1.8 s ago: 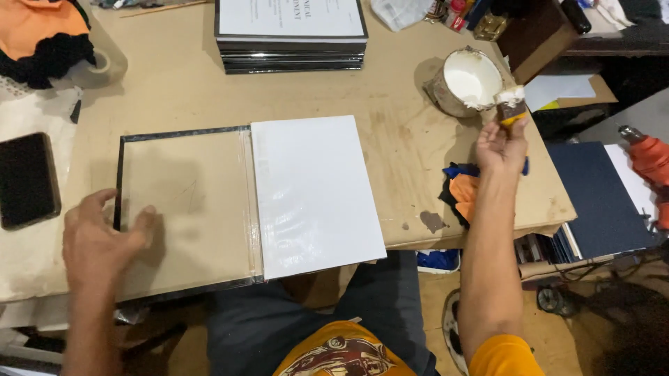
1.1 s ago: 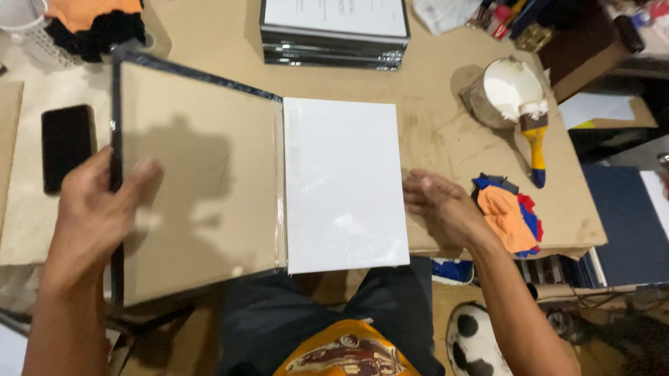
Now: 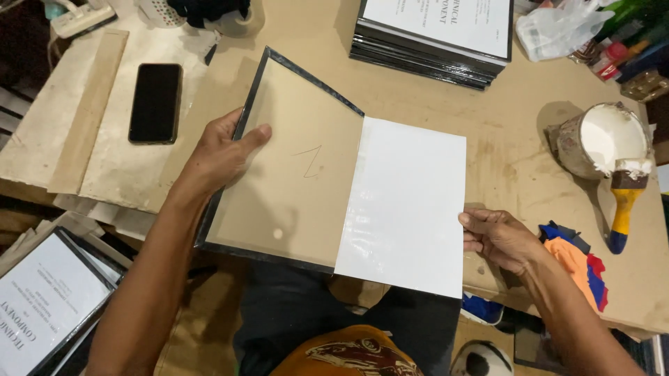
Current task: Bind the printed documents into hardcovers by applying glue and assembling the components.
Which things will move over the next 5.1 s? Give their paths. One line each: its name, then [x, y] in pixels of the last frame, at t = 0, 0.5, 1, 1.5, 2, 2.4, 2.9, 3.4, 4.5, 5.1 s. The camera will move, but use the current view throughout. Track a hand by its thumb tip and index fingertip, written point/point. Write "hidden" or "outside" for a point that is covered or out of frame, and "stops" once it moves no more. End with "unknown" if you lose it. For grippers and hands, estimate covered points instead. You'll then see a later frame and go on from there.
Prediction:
black hardcover book with white title page: [349, 195] [358, 141] [385, 113] [377, 113] [377, 110] [354, 89] [337, 79] [336, 96] [395, 229] [370, 131]
left hand: [263, 123]/[266, 118] [306, 57]/[310, 55] [367, 166]/[362, 100] [371, 178]/[367, 104] [367, 175]/[365, 106] [357, 57]/outside [339, 51]/outside [332, 103]/[303, 47] [423, 206]/[403, 188] [382, 73]/[316, 42]
right hand: [460, 220]/[451, 215] [460, 177]/[442, 146] [386, 211]/[386, 155] [361, 211]/[377, 165] [360, 207]/[374, 164] [363, 120]/[363, 76] [348, 112]/[348, 67] [350, 179]/[344, 136] [529, 192]/[515, 190] [404, 233]/[398, 170]

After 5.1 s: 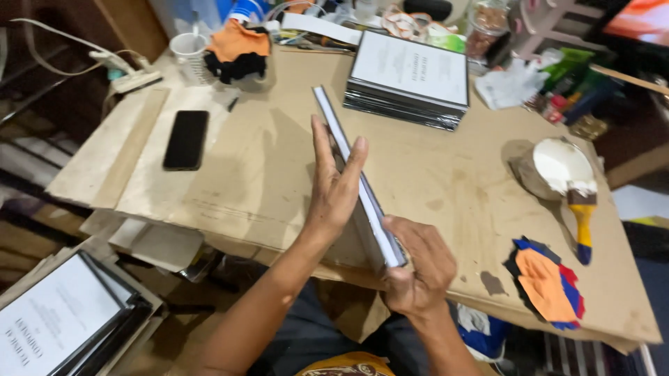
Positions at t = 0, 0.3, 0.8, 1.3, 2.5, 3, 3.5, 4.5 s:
black hardcover book with white title page: [361, 186] [361, 185] [373, 203] [384, 202] [392, 205] [396, 204] [393, 196] [401, 207]
orange, blue, red and black rag: [546, 282] [546, 282] [546, 282] [467, 231] [441, 244] [397, 210] [403, 156] [469, 264]
left hand: [366, 139]/[313, 115] [344, 169]/[294, 118] [335, 160]/[302, 101] [380, 138]/[346, 77] [378, 142]/[374, 84] [376, 150]/[363, 86] [379, 147]/[365, 79] [381, 141]/[394, 108]
right hand: [390, 276]/[385, 220] [445, 262]/[414, 212] [526, 255]/[508, 254] [466, 257]/[460, 253] [445, 279]/[433, 269] [398, 251]/[381, 244] [383, 189]/[381, 191] [485, 305]/[476, 303]

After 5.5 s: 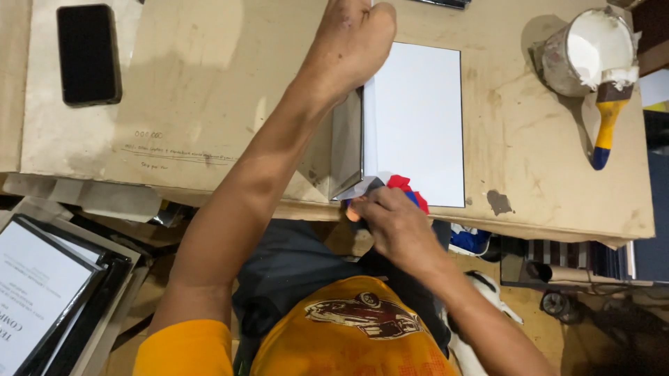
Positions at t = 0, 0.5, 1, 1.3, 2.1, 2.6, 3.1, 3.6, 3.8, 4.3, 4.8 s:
black hardcover book with white title page: [392, 123] [389, 137] [263, 117] [325, 126] [355, 145] [348, 152] stops
orange, blue, red and black rag: [385, 198] [496, 203] [489, 164] [511, 198] [416, 173] [386, 49] [426, 202] [306, 162] [292, 73] [300, 84] [366, 226]
left hand: [373, 26]/[363, 27] [367, 33]/[345, 24] [211, 18]/outside [272, 99]/[238, 49] [405, 202]/[399, 151] [397, 191]/[395, 143] [387, 185]/[381, 139] [334, 257]/[337, 247] [330, 256]/[336, 254] [327, 261]/[334, 257] [335, 250]/[309, 220]
right hand: [382, 214]/[359, 209] [508, 197]/[494, 174] [513, 150]/[494, 147] [541, 170]/[530, 167] [427, 170]/[419, 164] [400, 51]/[393, 52] [430, 206]/[423, 194] [301, 163]/[323, 166] [293, 70]/[311, 81] [300, 91]/[316, 99] [368, 234]/[382, 234]

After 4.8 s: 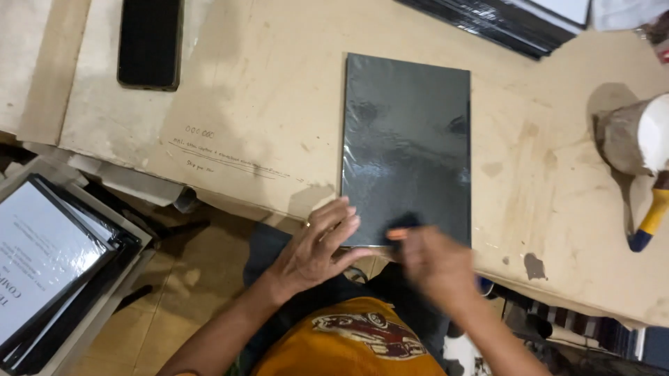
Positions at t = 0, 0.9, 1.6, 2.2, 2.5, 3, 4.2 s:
black hardcover book with white title page: [407, 155] [419, 108] [421, 156] [427, 160] [427, 160] [414, 148] [530, 189]
orange, blue, red and black rag: [403, 232] [514, 250] [479, 213] [454, 65] [468, 179] [550, 188] [566, 275]
left hand: [370, 251]/[357, 215] outside [450, 262]/[472, 197] [468, 268]/[470, 207] [462, 242]/[462, 186] [353, 147]/[317, 108] [484, 170]/[622, 49]
right hand: [405, 241]/[419, 243] [540, 233]/[522, 238] [480, 203]/[480, 211] [463, 63]/[460, 78] [471, 174]/[470, 193] [568, 188]/[556, 205] [593, 203]/[594, 194]

